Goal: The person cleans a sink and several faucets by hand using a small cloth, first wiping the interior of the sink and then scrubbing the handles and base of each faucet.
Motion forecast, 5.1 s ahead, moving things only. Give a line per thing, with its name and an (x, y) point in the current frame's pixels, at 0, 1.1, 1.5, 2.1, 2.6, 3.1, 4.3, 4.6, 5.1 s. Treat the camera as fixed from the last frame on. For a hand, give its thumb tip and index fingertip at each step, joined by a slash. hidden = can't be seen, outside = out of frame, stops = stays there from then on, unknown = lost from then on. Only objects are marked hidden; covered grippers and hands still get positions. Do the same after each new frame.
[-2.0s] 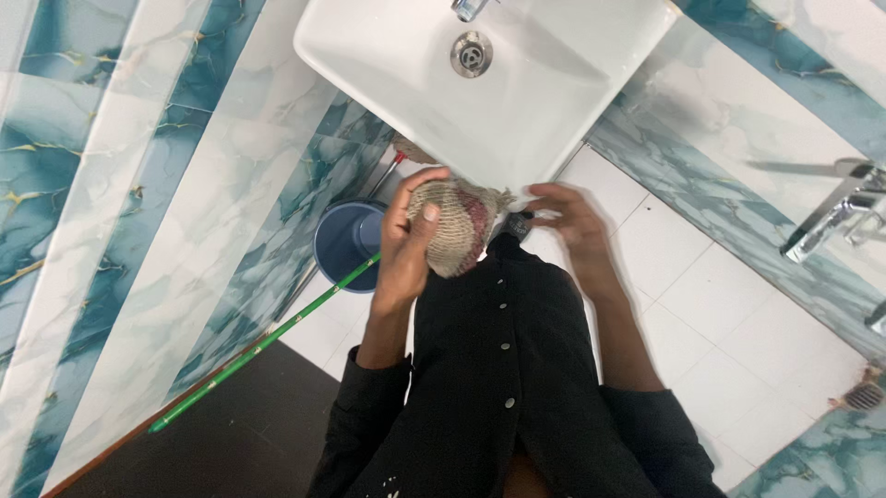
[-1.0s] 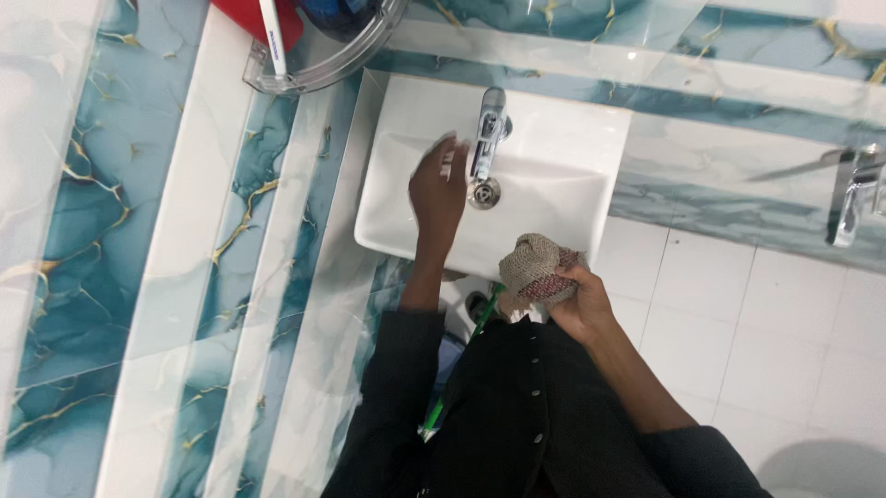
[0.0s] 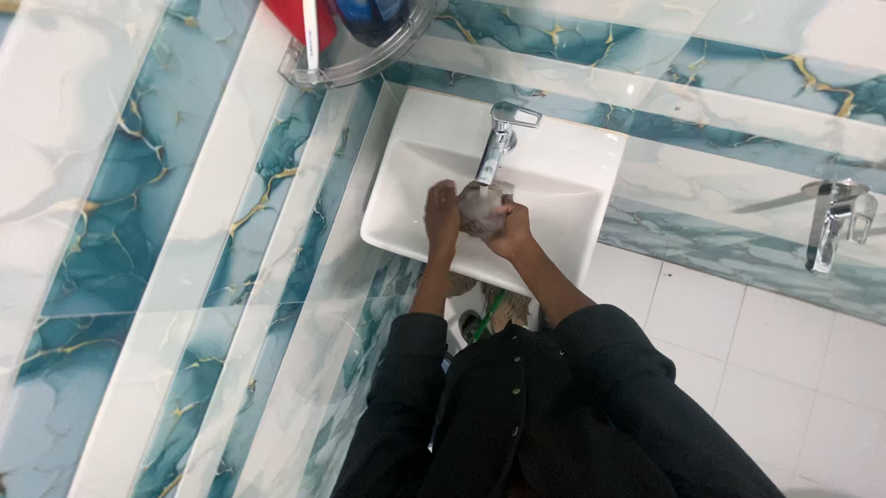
beige woven cloth with red stripe: (483, 210) (481, 195) (482, 178) (476, 183) (475, 177) (482, 192) (488, 191) (497, 189) (487, 186)
left hand: (452, 187)/(452, 182) (464, 171)/(466, 161) (452, 164)/(456, 157) (466, 169)/(471, 163) (478, 175)/(459, 167) (454, 164)/(471, 169) (470, 165)/(468, 165) (486, 170)/(490, 166) (460, 173)/(463, 164)
right hand: (497, 206)/(488, 204) (490, 181)/(473, 183) (486, 167)/(475, 165) (479, 169)/(462, 175) (473, 164)/(458, 152) (487, 174)/(472, 177) (490, 176)/(476, 172) (494, 170)/(480, 177) (493, 170)/(475, 167)

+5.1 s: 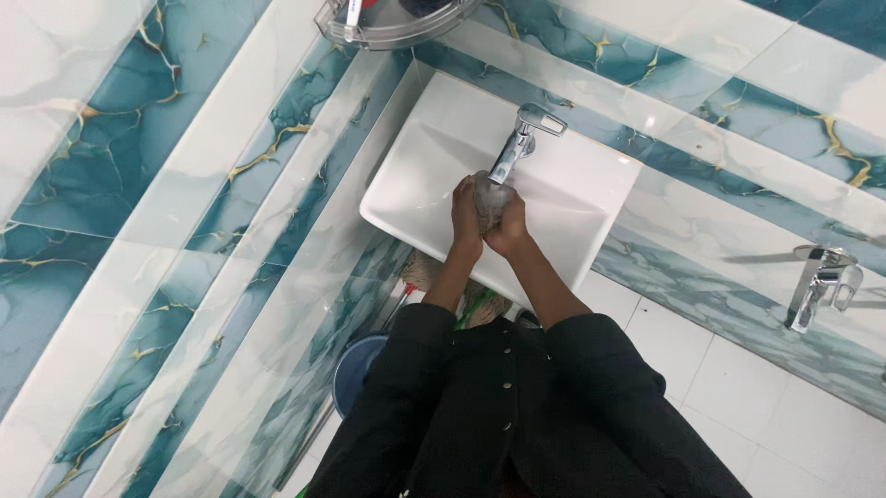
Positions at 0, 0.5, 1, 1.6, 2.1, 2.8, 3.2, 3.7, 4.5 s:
beige woven cloth with red stripe: (490, 202) (492, 209) (484, 206) (489, 210) (470, 233) (477, 230) (471, 232) (498, 240) (496, 238)
chrome sink faucet lever: (541, 119) (541, 119) (541, 119) (541, 119) (505, 127) (504, 134) stops
left hand: (467, 184)/(471, 177) (472, 186)/(473, 175) (465, 185)/(477, 192) (462, 186)/(466, 180) (536, 145)/(520, 145) (444, 211)/(450, 207) (448, 213)/(468, 206) (492, 224)/(487, 218) (489, 223)/(499, 237)
right hand: (500, 187)/(483, 181) (507, 186)/(486, 181) (479, 185)/(474, 189) (494, 191)/(473, 200) (478, 210)/(458, 206) (503, 219)/(480, 210) (538, 215)/(517, 202) (515, 224)/(499, 204) (502, 219)/(493, 225)

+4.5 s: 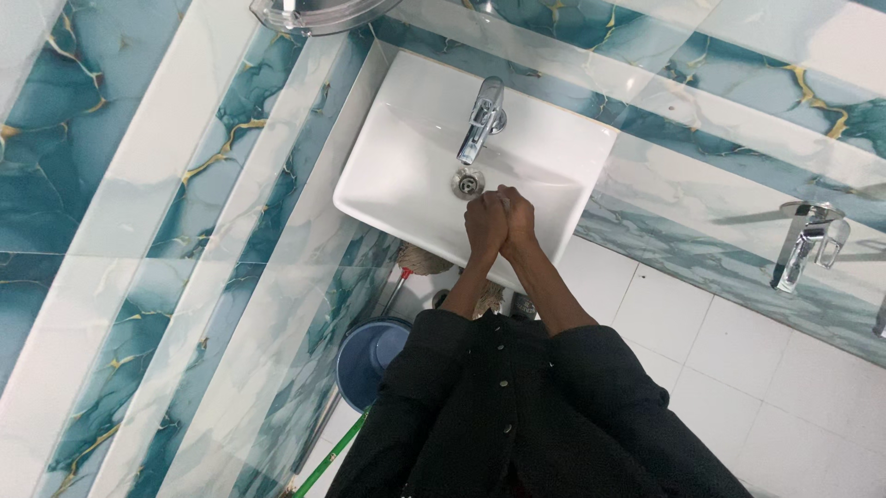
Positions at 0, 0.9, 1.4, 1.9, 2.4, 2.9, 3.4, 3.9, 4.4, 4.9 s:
beige woven cloth with red stripe: (500, 208) (493, 209) (499, 200) (503, 205) (509, 177) (500, 168) (480, 190) (530, 181) (535, 181) (509, 169)
left hand: (492, 192)/(503, 207) (475, 187)/(491, 181) (473, 184)/(474, 172) (465, 167)/(471, 191) (470, 163)/(474, 161) (477, 96)/(507, 126) (447, 81)/(449, 99) (476, 182)/(440, 88) (507, 198)/(515, 176) (501, 148)/(511, 138)
right hand: (506, 187)/(497, 195) (520, 197)/(508, 184) (518, 206)/(509, 200) (528, 190)/(524, 169) (528, 165)/(536, 149) (530, 169)/(535, 136) (499, 251)/(498, 201) (546, 163)/(531, 154) (526, 200)/(525, 187) (482, 239)/(495, 176)

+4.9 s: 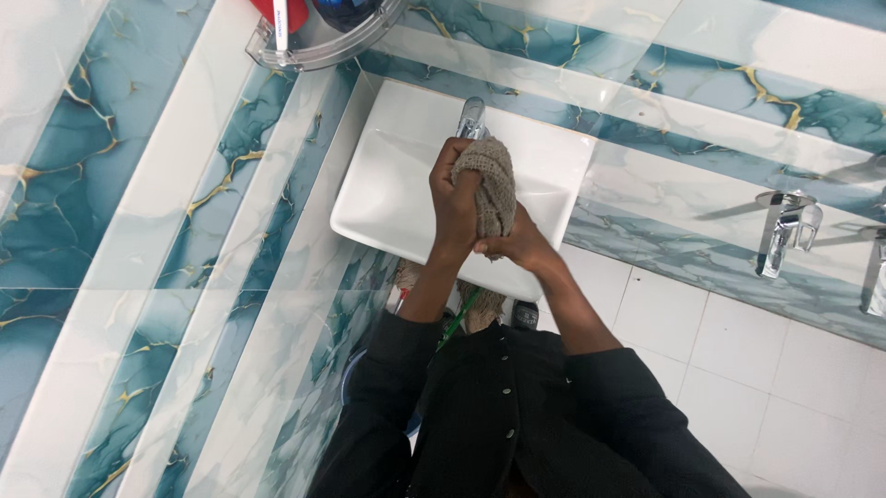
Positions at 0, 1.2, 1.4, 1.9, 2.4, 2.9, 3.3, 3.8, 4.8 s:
beige woven cloth with red stripe: (489, 187) (511, 241) (541, 284) (497, 222) (499, 209) (490, 208) (483, 208) (473, 208) (481, 239)
left hand: (478, 168)/(486, 158) (518, 250)/(542, 245) (501, 293)/(544, 290) (518, 240)/(507, 240) (527, 220)/(490, 219) (521, 222)/(495, 213) (520, 224)/(493, 215) (456, 225)/(450, 206) (468, 251)/(476, 229)
right hand: (471, 256)/(478, 195) (549, 212)/(476, 186) (573, 262)/(544, 259) (481, 189)/(477, 188) (498, 188)/(493, 188) (500, 180)/(500, 185) (501, 183)/(497, 187) (503, 213)/(512, 196) (496, 238)/(486, 224)

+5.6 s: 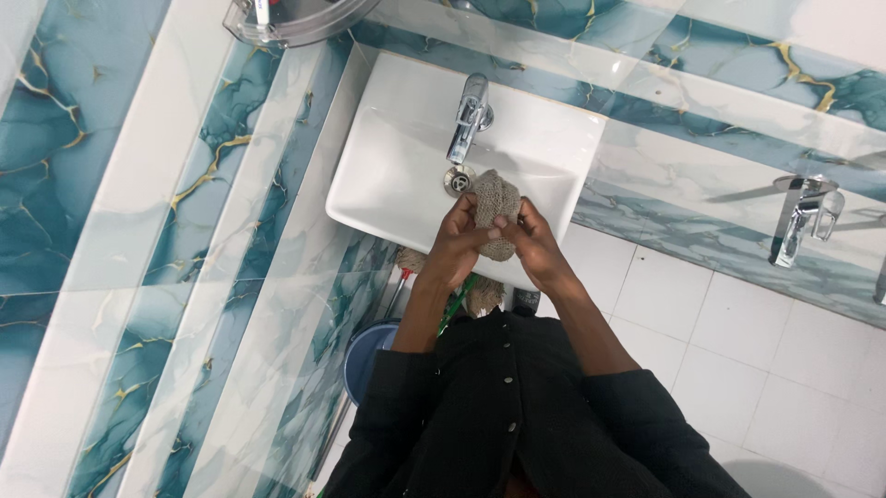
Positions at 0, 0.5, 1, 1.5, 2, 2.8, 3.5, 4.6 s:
beige woven cloth with red stripe: (494, 212) (516, 246) (489, 221) (507, 208) (508, 175) (534, 129) (522, 38) (507, 100)
left hand: (498, 232)/(492, 201) (502, 220)/(509, 203) (457, 205)/(487, 203) (444, 185)/(444, 164) (458, 148)/(450, 124) (471, 30)/outside outside outside
right hand: (504, 217)/(496, 206) (536, 213)/(505, 203) (501, 210)/(500, 217) (568, 176)/(571, 195) (585, 143)/(586, 160) (637, 67)/(661, 41) outside (571, 55)/outside

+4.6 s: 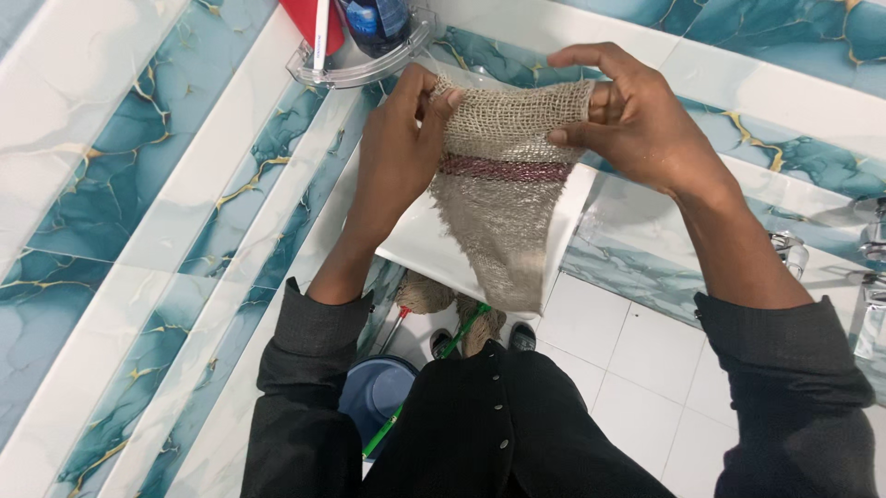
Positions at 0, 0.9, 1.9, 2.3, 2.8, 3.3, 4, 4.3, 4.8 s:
beige woven cloth with red stripe: (505, 173) (497, 164) (494, 146) (511, 203) (530, 140) (504, 174) (497, 205) (510, 242) (518, 241)
left hand: (460, 85)/(433, 92) (451, 123)/(444, 98) (419, 101)/(426, 97) (455, 175)/(487, 180) (480, 185)/(451, 151) (472, 178)/(469, 146) (461, 169)/(483, 177) (483, 221)/(488, 214) (502, 238)/(502, 212)
right hand: (557, 138)/(559, 54) (546, 120)/(553, 57) (571, 87)/(573, 72) (581, 170)/(549, 166) (561, 173)/(585, 124) (546, 185)/(548, 139) (548, 173)/(533, 178) (548, 227)/(534, 223) (549, 234)/(541, 202)

